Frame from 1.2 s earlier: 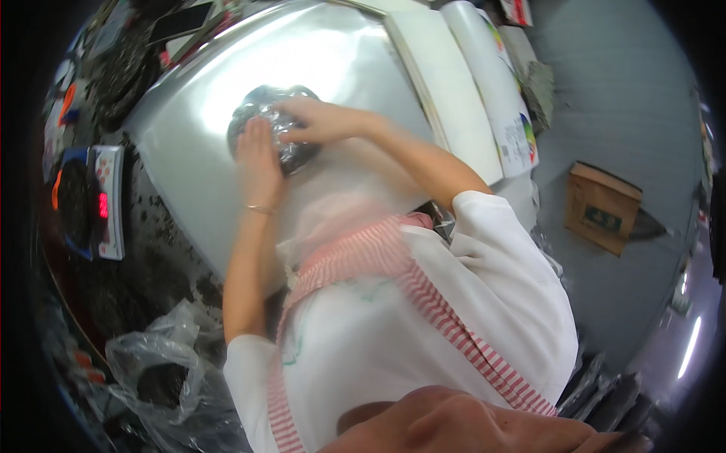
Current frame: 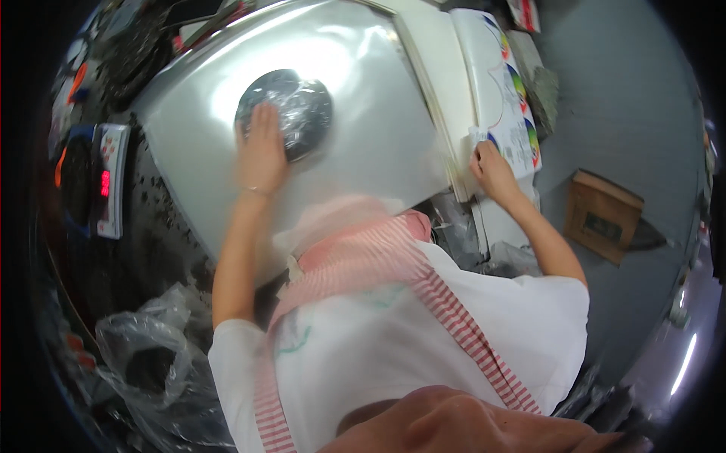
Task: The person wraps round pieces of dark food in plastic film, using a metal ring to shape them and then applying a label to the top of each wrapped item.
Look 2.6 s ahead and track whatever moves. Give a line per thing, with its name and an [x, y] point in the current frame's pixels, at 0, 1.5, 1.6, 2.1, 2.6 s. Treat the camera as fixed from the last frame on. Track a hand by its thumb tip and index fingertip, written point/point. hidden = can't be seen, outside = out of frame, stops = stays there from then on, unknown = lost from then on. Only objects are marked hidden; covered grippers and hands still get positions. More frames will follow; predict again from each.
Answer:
dark round food cake in plastic film: [285, 114] [256, 120] [260, 126] [264, 117] [266, 118]
left hand: [278, 131]/[273, 106] [220, 151]/[199, 136] [220, 157]/[201, 148] [248, 147]/[223, 137] [251, 148]/[226, 141]
right hand: [479, 153]/[480, 146] outside outside outside outside

